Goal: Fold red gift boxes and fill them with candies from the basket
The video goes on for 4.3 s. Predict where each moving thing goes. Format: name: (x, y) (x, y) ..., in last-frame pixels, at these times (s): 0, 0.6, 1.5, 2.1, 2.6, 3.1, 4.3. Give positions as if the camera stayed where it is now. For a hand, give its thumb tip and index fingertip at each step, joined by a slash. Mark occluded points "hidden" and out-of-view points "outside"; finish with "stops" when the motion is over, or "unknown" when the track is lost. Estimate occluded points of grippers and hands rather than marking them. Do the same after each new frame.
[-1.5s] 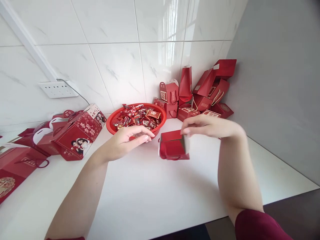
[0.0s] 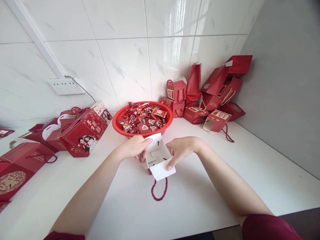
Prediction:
small red gift box with rope handles: (159, 159) (159, 154) (162, 160) (159, 160) (150, 161) (153, 160) (154, 157)
left hand: (154, 140)/(147, 158) (152, 156)/(157, 135) (166, 161)/(169, 144) (151, 148)/(154, 147) (142, 145)/(147, 145) (143, 147)/(147, 146) (145, 144)/(149, 145)
right hand: (170, 170)/(164, 161) (168, 155)/(168, 157) (157, 146)/(158, 150) (164, 139)/(158, 146) (159, 145)/(155, 143) (140, 136)/(132, 136) (147, 129)/(144, 125)

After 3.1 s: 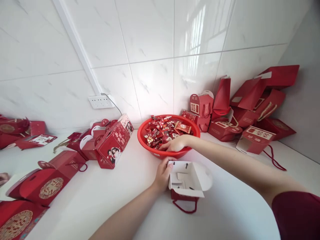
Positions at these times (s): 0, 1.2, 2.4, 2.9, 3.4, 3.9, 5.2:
red candy packet with white label: hidden (169, 142) (174, 143) (186, 146) (186, 185) stops
red and orange snack packet: (183, 127) (183, 127) (183, 127) (183, 127) (183, 126) hidden (201, 124)
right hand: (168, 151)/(159, 150) (174, 143)/(171, 139) (174, 139)/(176, 142) (187, 137)/(186, 141) (184, 122)/(183, 124) unknown

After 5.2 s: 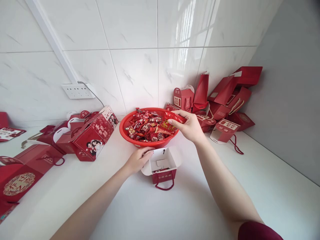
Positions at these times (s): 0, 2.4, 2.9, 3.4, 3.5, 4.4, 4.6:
red candy packet with round emblem: hidden hidden hidden (160, 120) (168, 118) (180, 148) (178, 147)
left hand: (153, 153)/(155, 152) (133, 129)/(130, 122) (133, 128)/(129, 122) (132, 128)/(129, 122) (135, 128)/(133, 120) (171, 189)/(168, 175) (167, 181)/(159, 182)

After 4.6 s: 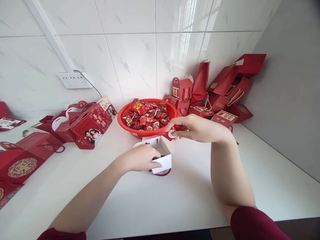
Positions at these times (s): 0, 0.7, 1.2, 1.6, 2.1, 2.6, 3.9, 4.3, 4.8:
small red gift box with rope handles: (159, 156) (156, 153) (155, 159) (155, 159) (155, 159) (155, 159) (157, 161) (155, 169) (154, 168)
red candy packet with round emblem: (171, 134) (158, 157) (156, 165) stops
red candy packet with white print: hidden hidden hidden hidden (160, 110) (164, 115) (171, 134) (171, 134) (155, 142)
left hand: (160, 165)/(152, 166) (148, 165)/(147, 175) (146, 128)/(147, 124) (142, 125)/(139, 120) (142, 125)/(139, 123) (140, 123)/(138, 124) (151, 146)/(148, 148) (152, 151)/(147, 152) (141, 139)/(142, 145)
right hand: (175, 133)/(166, 133) (167, 136)/(165, 140) (175, 111)/(170, 113) (159, 117)/(159, 114) (158, 107)/(158, 108) (164, 115)/(158, 113) (174, 138)/(162, 133) (175, 137)/(162, 132) (160, 144)/(150, 144)

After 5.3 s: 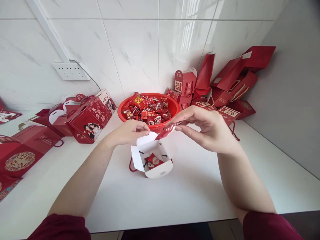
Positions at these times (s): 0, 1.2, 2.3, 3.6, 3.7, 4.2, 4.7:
small red gift box with rope handles: (153, 159) (148, 155) (146, 147) stops
red candy packet with white print: (168, 130) hidden (146, 151) stops
left hand: (150, 134)/(149, 136) (135, 151)/(145, 149) (132, 119)/(137, 120) (133, 119)/(137, 121) stops
right hand: (177, 129)/(170, 124) (146, 150)/(145, 154) (156, 110)/(158, 111) (157, 108)/(153, 106) (158, 106)/(153, 103) (157, 108)/(158, 110) (158, 114)/(155, 114)

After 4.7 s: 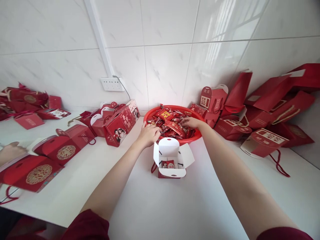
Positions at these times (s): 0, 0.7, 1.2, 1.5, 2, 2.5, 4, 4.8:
dark red candy packet: hidden (189, 115) (200, 123) (234, 118) (221, 137) (191, 141) hidden hidden
left hand: (159, 131)/(162, 133) (159, 129)/(161, 131) (164, 128)/(166, 127) (166, 176)/(176, 153) (176, 175)/(184, 153) (187, 146)/(182, 145) (162, 120)/(159, 122) (163, 115)/(162, 110)
right hand: (182, 126)/(179, 125) (185, 119)/(187, 113) (200, 115)/(196, 124) (233, 124)/(230, 113) (220, 143)/(216, 135) (196, 150)/(190, 140) (197, 138)/(191, 139) (197, 138)/(190, 138)

